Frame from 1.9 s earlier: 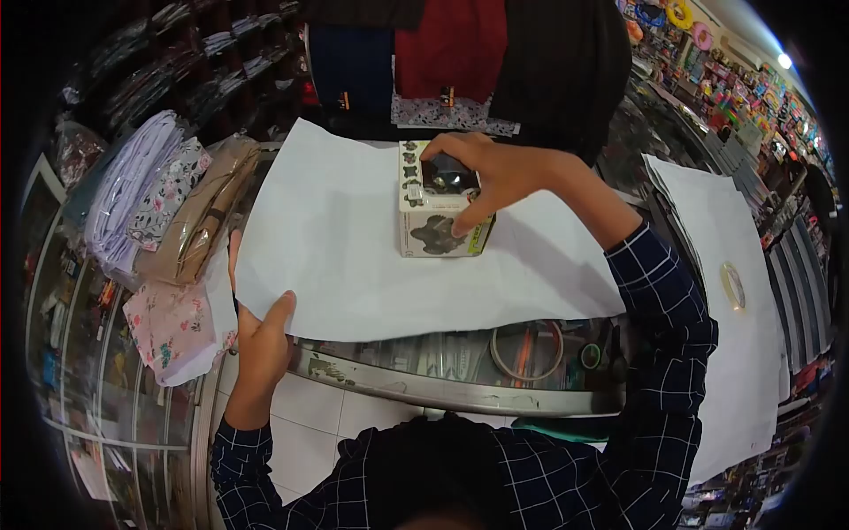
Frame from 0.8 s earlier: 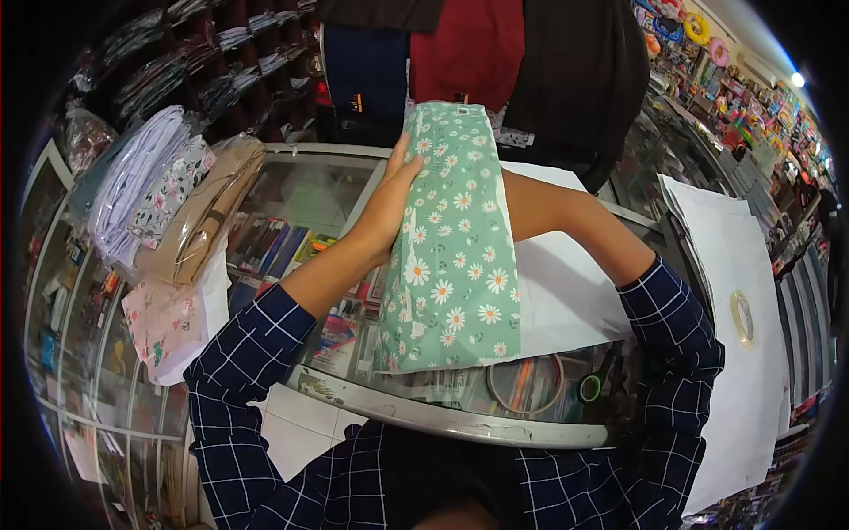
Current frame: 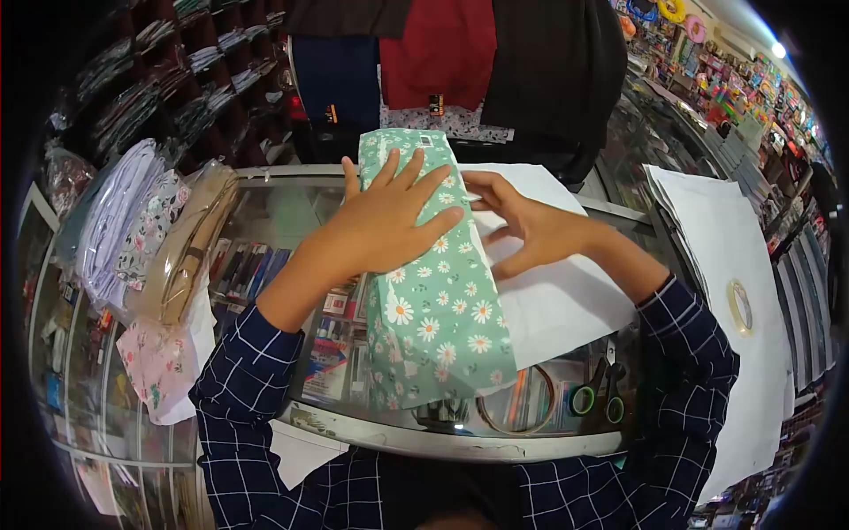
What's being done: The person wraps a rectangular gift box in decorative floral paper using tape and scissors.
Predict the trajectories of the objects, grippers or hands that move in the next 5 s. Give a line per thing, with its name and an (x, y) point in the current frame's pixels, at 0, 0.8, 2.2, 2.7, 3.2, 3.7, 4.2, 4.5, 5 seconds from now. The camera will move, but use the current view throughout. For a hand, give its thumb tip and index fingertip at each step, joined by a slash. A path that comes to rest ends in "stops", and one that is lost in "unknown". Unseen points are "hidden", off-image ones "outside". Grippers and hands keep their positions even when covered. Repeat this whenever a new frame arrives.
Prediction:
small printed toy box: hidden (418, 267) (407, 270) (410, 270) (412, 269) (403, 254) (406, 248) (416, 258) (421, 263)
green daisy-print wrapping paper with white back: (454, 265) (444, 297) (446, 303) (446, 305) (440, 306) (435, 311) (431, 313) (436, 307) (409, 295)
left hand: (454, 217)/(441, 167) (422, 252)/(372, 184) (413, 249)/(363, 176) (421, 251)/(365, 176) (424, 255)/(358, 179) (374, 272)/(327, 204) (385, 208)/(366, 194) (406, 210)/(383, 224) (418, 259)/(413, 179)
right hand: (487, 283)/(459, 174) (432, 317)/(447, 175) (450, 260)/(428, 212) (460, 247)/(427, 216) (422, 296)/(436, 175) (414, 298)/(426, 170) stops

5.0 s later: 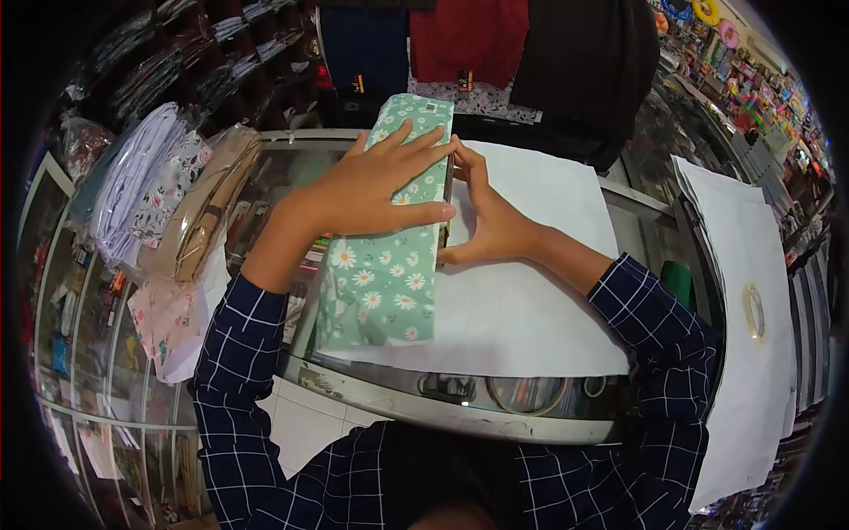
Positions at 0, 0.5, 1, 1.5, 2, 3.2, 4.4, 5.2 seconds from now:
green daisy-print wrapping paper with white back: (431, 258) (411, 261) (352, 284) (345, 280) (366, 269) (339, 242) (267, 274) (297, 269)
left hand: (443, 222)/(442, 143) (414, 227)/(389, 149) (344, 246)/(303, 178) (346, 249)/(300, 177) (344, 249)/(302, 178) (325, 257)/(296, 193) (227, 251)/(229, 231) (241, 243)/(245, 227)
right hand: (435, 262)/(454, 139) (418, 265)/(392, 140) (360, 284)/(311, 170) (367, 278)/(319, 178) (475, 180)/(483, 134) (199, 177)/(210, 196) (294, 364)/(245, 309) (281, 246)/(272, 192)

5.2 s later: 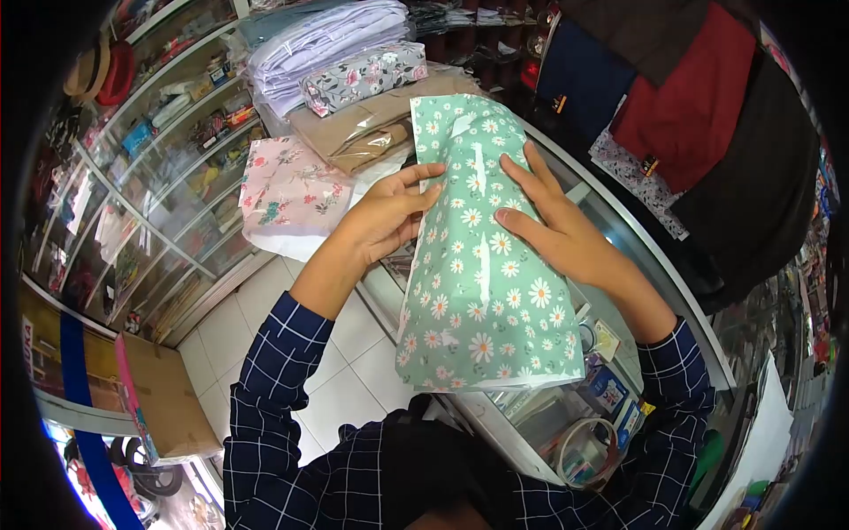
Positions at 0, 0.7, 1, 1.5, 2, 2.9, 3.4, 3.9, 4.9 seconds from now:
green daisy-print wrapping paper with white back: (480, 245) (491, 240) (496, 230) (499, 212) (497, 214) (507, 210) stops
left hand: (441, 182)/(444, 169) (435, 167)/(411, 116) (398, 140)/(381, 120) (373, 192)/(370, 146) (411, 191)/(419, 167) (467, 225)/(530, 140) (454, 227)/(509, 147) (447, 233)/(516, 164) (452, 233)/(520, 163)
right hand: (496, 222)/(503, 163) (482, 255)/(504, 150) (504, 259)/(498, 138) (549, 254)/(495, 159) (553, 260)/(487, 166) (549, 257)/(491, 166) (596, 270)/(556, 168) (639, 186)/(647, 184) (556, 251)/(533, 148)

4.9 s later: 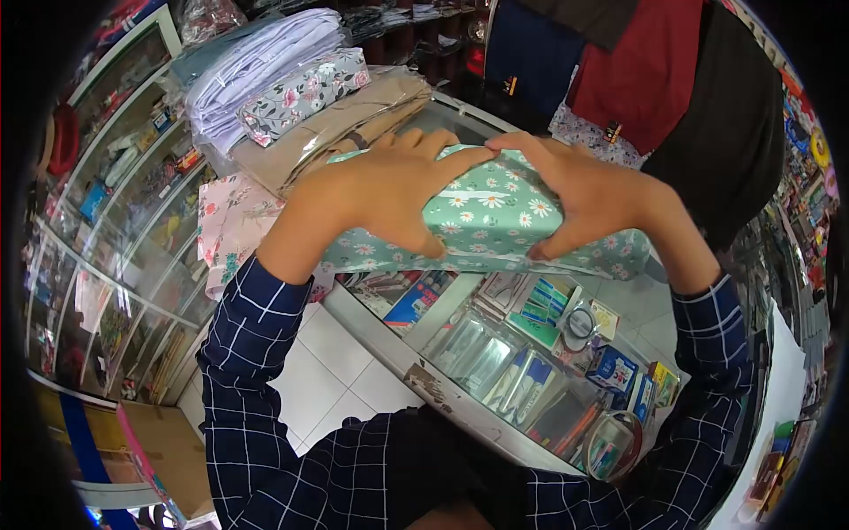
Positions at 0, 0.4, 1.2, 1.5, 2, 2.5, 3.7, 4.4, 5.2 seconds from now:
green daisy-print wrapping paper with white back: (488, 212) (497, 215) (505, 222) (514, 223) (553, 227) (610, 263) (654, 308) (655, 318) (640, 306)
left hand: (426, 251)/(487, 158) (484, 260)/(500, 152) (464, 257)/(527, 173) (466, 259)/(541, 179) (506, 259)/(571, 182) (544, 283)/(624, 225) (592, 328)/(672, 270) (584, 338)/(631, 280) (590, 272)/(576, 196)
right hand: (544, 249)/(500, 140) (551, 262)/(508, 142) (555, 279)/(537, 178) (595, 293)/(564, 204) (668, 291)/(682, 238) (693, 357)/(709, 311) (729, 382)/(748, 332) (636, 350)/(650, 282) unknown

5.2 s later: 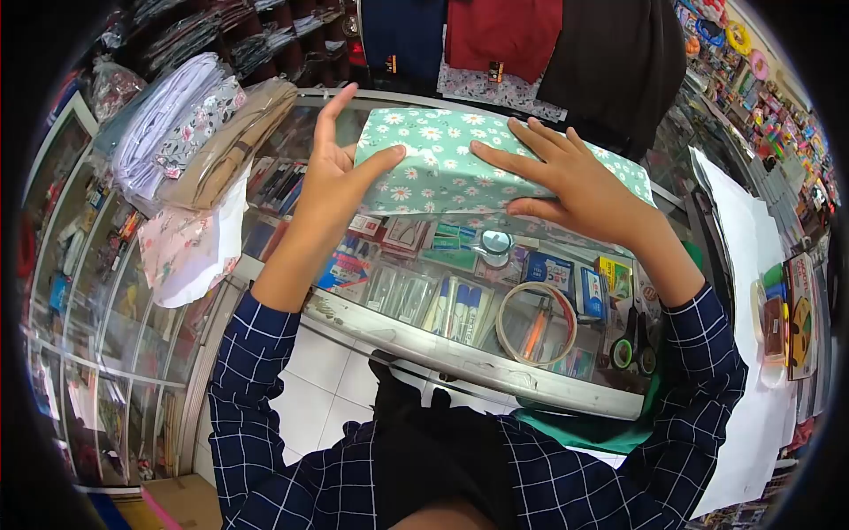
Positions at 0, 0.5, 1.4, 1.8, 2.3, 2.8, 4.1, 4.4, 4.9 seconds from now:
green daisy-print wrapping paper with white back: (484, 170) (485, 169) (486, 169) (482, 167) (489, 169) (499, 176) (487, 170) (494, 173) (466, 200)
white tape roll with red-printed core: (536, 325) (536, 325) (536, 325) (536, 325) (536, 325) (536, 325) (536, 325) (537, 325) (524, 84)
left hand: (404, 152)/(384, 107) (417, 191)/(421, 160) (417, 191)/(426, 164) (405, 181)/(414, 162) (375, 176)/(375, 144) (455, 202)/(524, 102) (461, 187)/(484, 129) (465, 189)/(496, 127) (389, 206)/(416, 130)

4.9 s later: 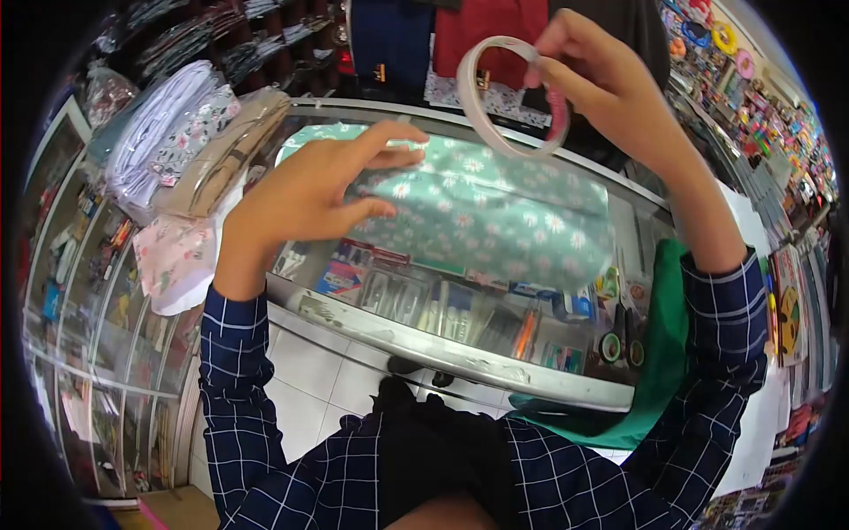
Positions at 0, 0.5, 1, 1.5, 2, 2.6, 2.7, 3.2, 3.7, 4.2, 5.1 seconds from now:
green daisy-print wrapping paper with white back: (458, 205) (411, 202) (378, 216) stops
white tape roll with red-printed core: (513, 98) (225, 157) (195, 239) (206, 264) (211, 269) (208, 274) (210, 278) (216, 283) (212, 286) (208, 286) (214, 282)
left hand: (387, 212)/(412, 140) (389, 231)/(396, 189) (210, 280)/(193, 278) (204, 286)/(188, 274) (211, 292)/(192, 282) (218, 288)/(194, 271) (222, 289)/(197, 271) (225, 305)/(201, 284) (223, 311)/(199, 290) (221, 304)/(197, 288) (228, 301)/(204, 287)
right hand: (541, 63)/(553, 68) (221, 135)/(226, 128) (208, 225)/(201, 205) (233, 261)/(210, 239) (234, 253)/(223, 236) (235, 255)/(223, 241) (238, 256)/(227, 243) (243, 262)/(229, 254) (241, 265)/(225, 251) stops

